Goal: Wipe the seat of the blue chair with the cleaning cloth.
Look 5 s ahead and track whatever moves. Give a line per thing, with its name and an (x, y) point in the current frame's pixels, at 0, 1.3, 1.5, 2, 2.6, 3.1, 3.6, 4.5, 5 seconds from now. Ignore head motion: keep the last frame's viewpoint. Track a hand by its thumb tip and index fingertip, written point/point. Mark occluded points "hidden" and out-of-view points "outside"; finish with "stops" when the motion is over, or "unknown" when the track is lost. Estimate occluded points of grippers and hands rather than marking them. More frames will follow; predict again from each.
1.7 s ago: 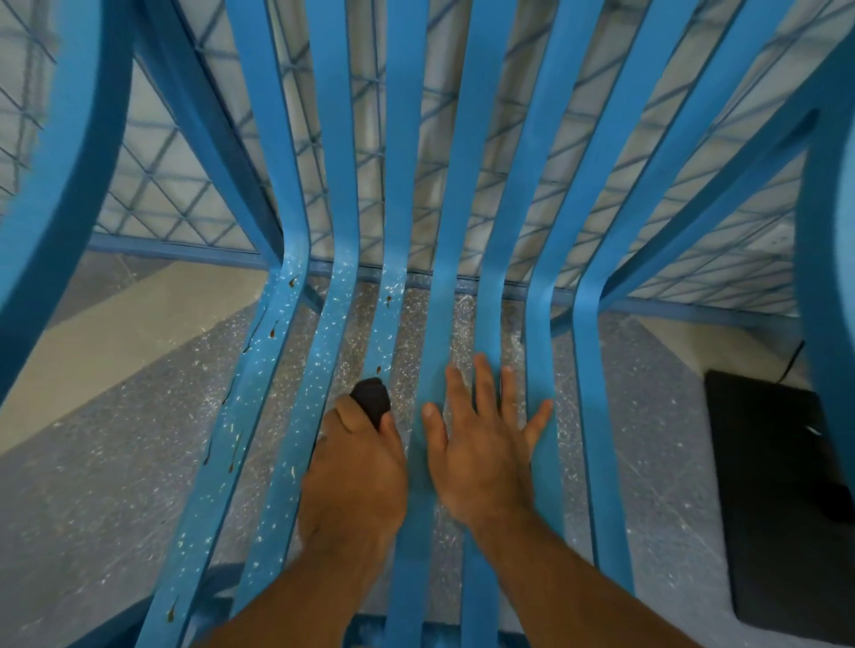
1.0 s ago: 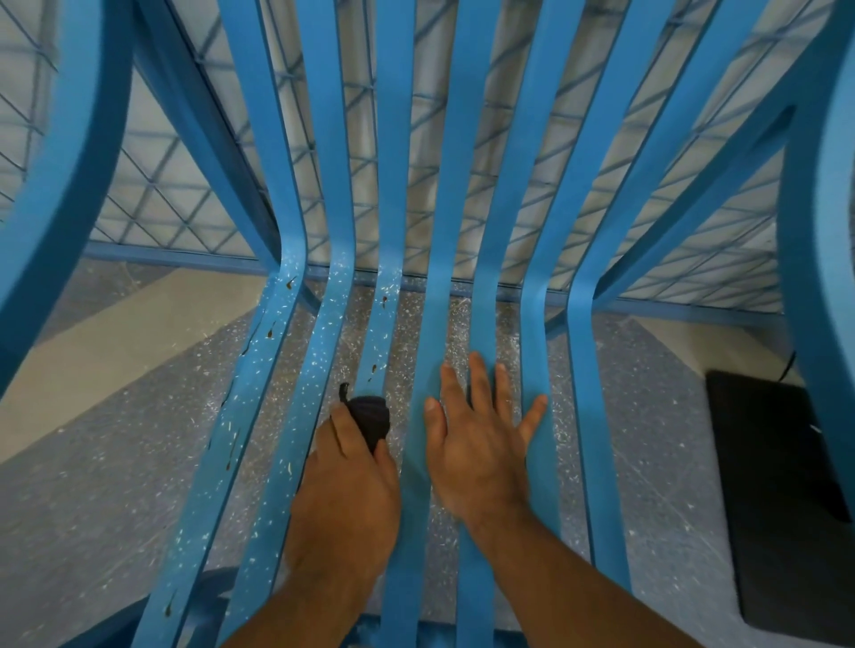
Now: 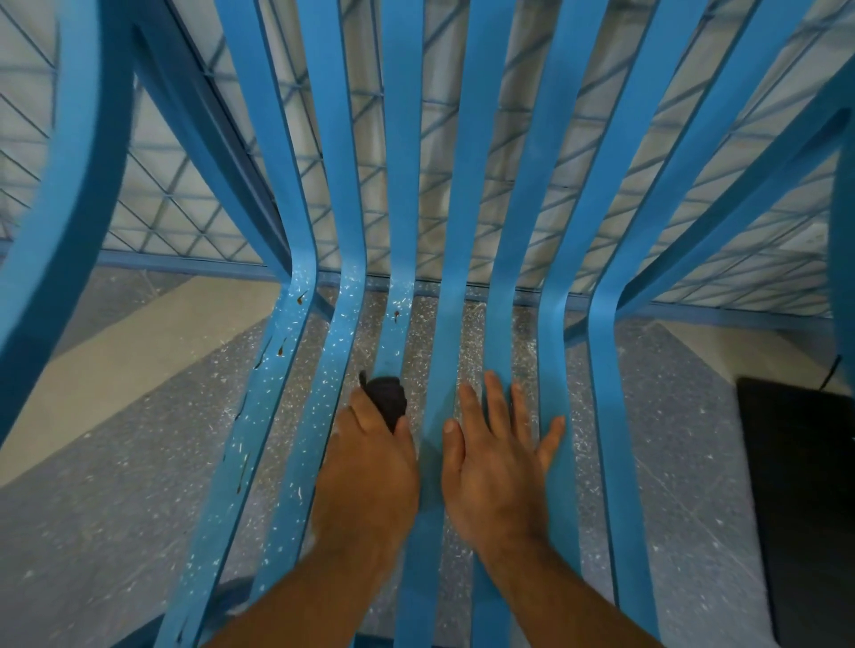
dark cleaning cloth: (385, 399) (404, 233) (404, 218) (404, 264) (403, 270) (403, 257) (390, 361) (378, 439) (353, 622)
left hand: (402, 413)/(358, 387) (430, 229)/(383, 210) (431, 212)/(375, 191) (428, 263)/(393, 271) (424, 268)/(394, 281) (430, 254)/(390, 255) (410, 361)/(367, 350) (402, 452)/(344, 411) outside/(306, 605)
right hand: (452, 423)/(463, 392) (451, 338)/(475, 315) (452, 332)/(475, 297) (449, 331)/(474, 296) (456, 333)/(472, 301) (455, 332)/(471, 299) (455, 333)/(471, 301) (456, 336)/(473, 304) (412, 536)/(457, 457)

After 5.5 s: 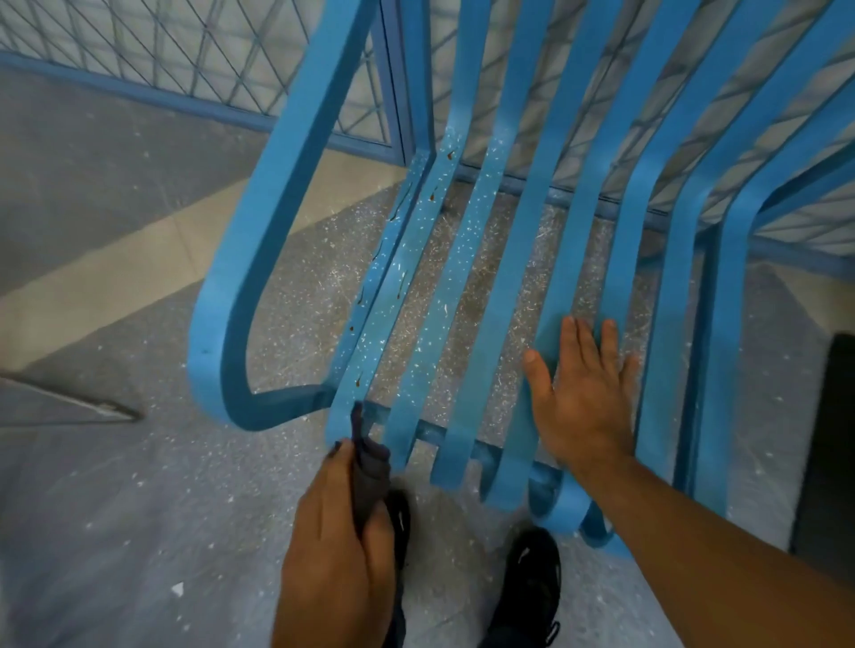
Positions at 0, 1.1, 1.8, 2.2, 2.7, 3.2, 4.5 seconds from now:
dark cleaning cloth: (369, 477) (428, 344) (438, 342) (445, 302) (446, 300) (458, 281) (458, 296)
left hand: (384, 488)/(372, 433) (451, 349)/(409, 342) (457, 354)/(416, 324) (447, 309)/(425, 310) (456, 310)/(424, 304) (466, 293)/(434, 277) (468, 307)/(427, 273)
right hand: (534, 351)/(575, 315) (534, 352)/(569, 314) (533, 350)/(567, 316) (536, 347)/(567, 317) (535, 336)/(565, 312) (525, 299)/(563, 265) (525, 297)/(562, 263)

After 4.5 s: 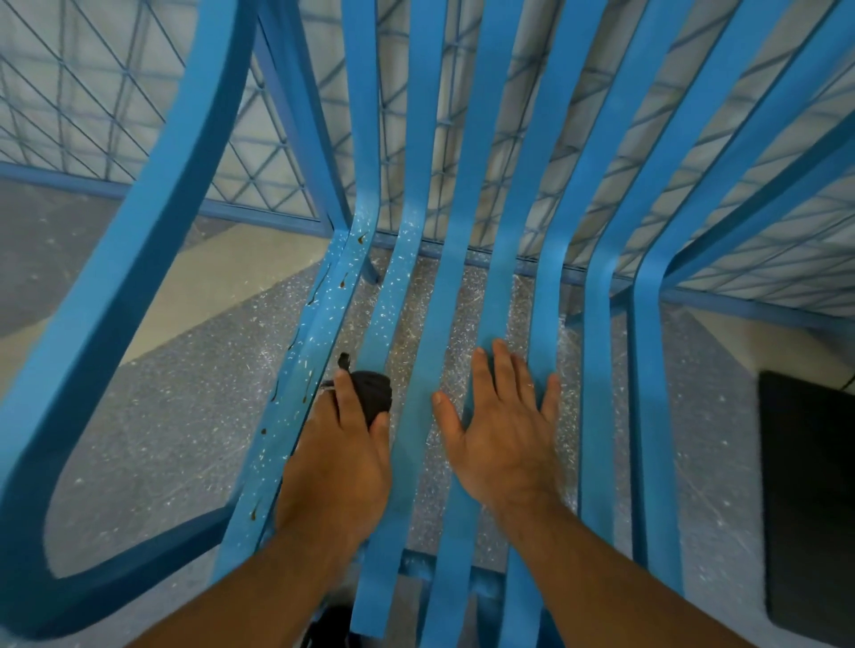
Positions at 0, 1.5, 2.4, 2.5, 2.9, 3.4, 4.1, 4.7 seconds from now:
dark cleaning cloth: (370, 394) (378, 331) (382, 314) (387, 294) (395, 276) (406, 236) (410, 214) (413, 169)
left hand: (381, 407)/(336, 370) (393, 338)/(367, 348) (398, 319)/(374, 333) (403, 298)/(378, 314) (409, 280)/(383, 291) (423, 239)/(399, 254) (432, 221)/(400, 226) (438, 171)/(392, 148)
right hand: (442, 390)/(481, 345) (447, 384)/(479, 358) (467, 337)/(484, 331) (467, 303)/(491, 287) (469, 297)/(496, 277) stops

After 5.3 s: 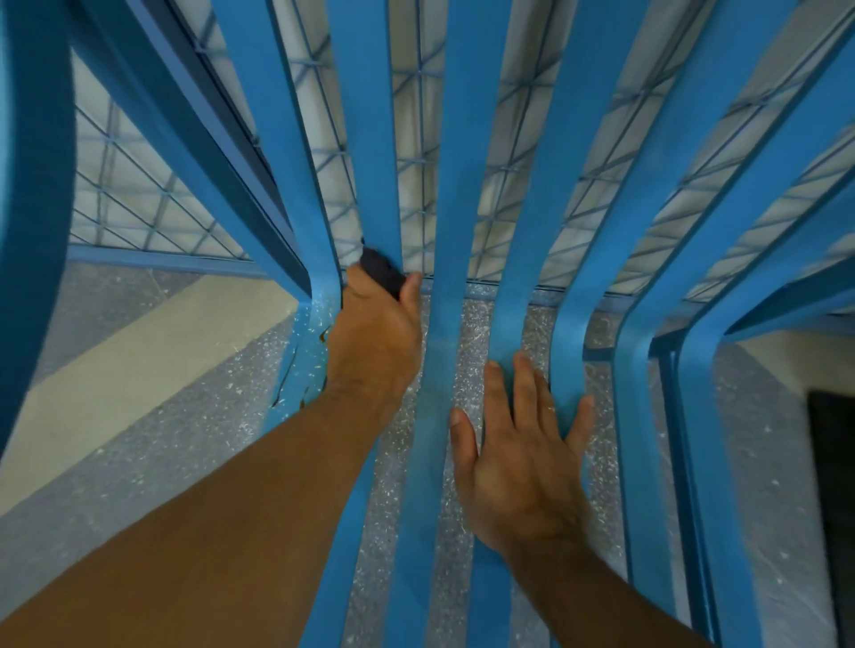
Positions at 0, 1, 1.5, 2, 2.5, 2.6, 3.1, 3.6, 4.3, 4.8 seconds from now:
dark cleaning cloth: (382, 271) (380, 243) (367, 416) (394, 323) (365, 547) (358, 552) outside outside outside outside
left hand: (415, 272)/(371, 270) (411, 242)/(353, 220) (388, 425)/(347, 398) (411, 342)/(368, 300) (384, 581)/(340, 525) (383, 577)/(327, 512) outside outside outside outside
right hand: (462, 409)/(493, 369) (462, 410)/(494, 369) (462, 412)/(495, 369) (463, 412)/(496, 371) (457, 413)/(494, 365) (454, 416)/(494, 368) outside/(456, 562) outside/(428, 634) (388, 638)/(429, 524) (391, 631)/(430, 525)

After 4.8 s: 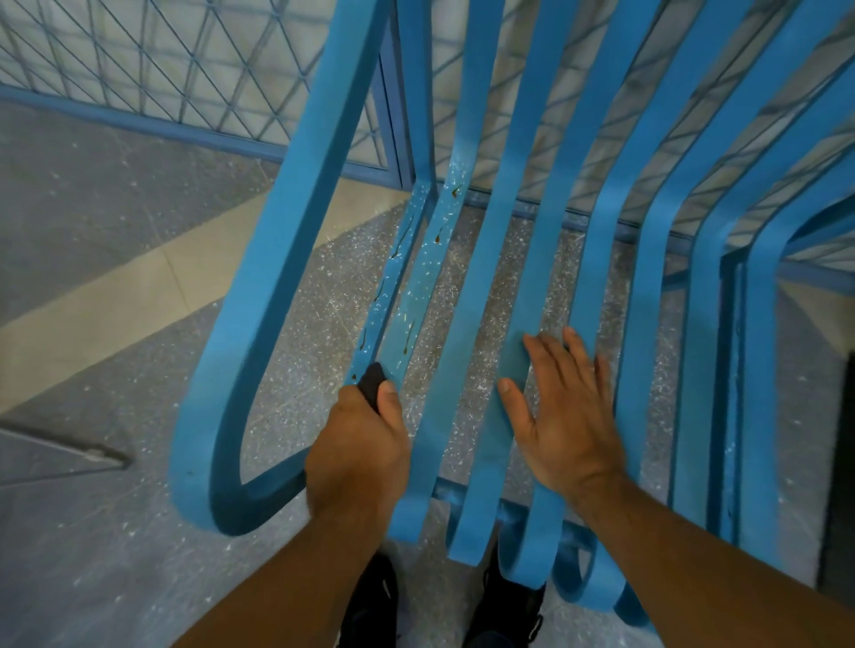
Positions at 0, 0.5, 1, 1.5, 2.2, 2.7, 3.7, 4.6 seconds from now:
dark cleaning cloth: (371, 383) (380, 361) (398, 347) (403, 351) (410, 301) (417, 285) (441, 232) (458, 186)
left hand: (389, 380)/(369, 397) (376, 355)/(374, 388) (412, 364)/(382, 362) (419, 373)/(378, 343) (423, 310)/(395, 314) (428, 292)/(402, 295) (453, 242)/(420, 236) (474, 193)/(436, 183)
right hand: (507, 377)/(531, 332) (511, 375)/(529, 331) (513, 373)/(528, 335) (510, 372)/(530, 332) (513, 373)/(531, 332) (511, 372)/(530, 333) (536, 270)/(560, 235) (535, 269)/(558, 237)

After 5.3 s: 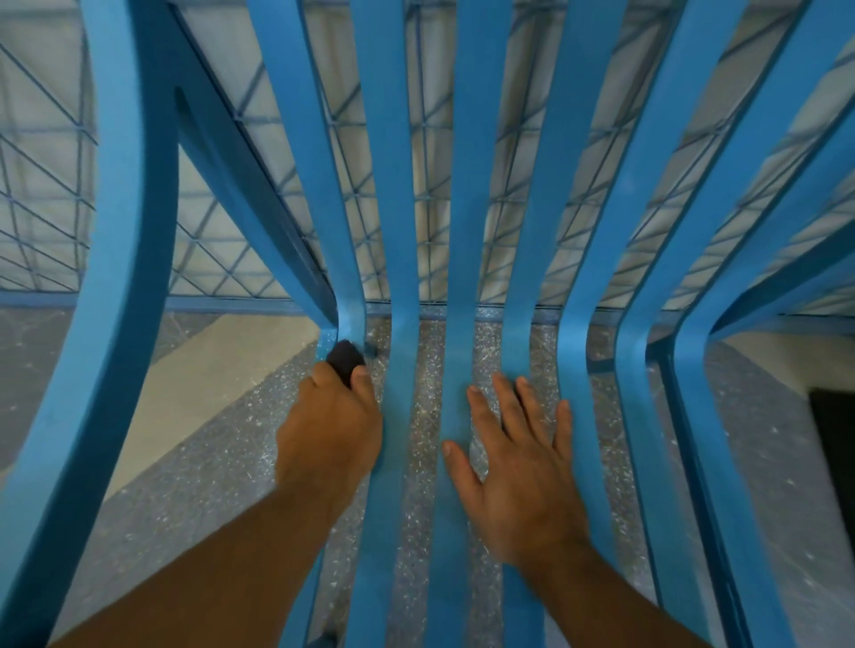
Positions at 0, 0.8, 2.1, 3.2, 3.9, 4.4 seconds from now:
dark cleaning cloth: (345, 359) (343, 313) (351, 315) (348, 301) (319, 474) (294, 569)
left hand: (356, 364)/(335, 377) (359, 304)/(340, 330) (373, 315)/(348, 328) (377, 293)/(348, 305) (347, 476)/(304, 468) (233, 573)/(252, 539)
right hand: (449, 436)/(470, 386) (448, 437)/(473, 374) (449, 439)/(474, 395) (447, 440)/(473, 397) (448, 446)/(471, 388) (290, 609)/(326, 531)

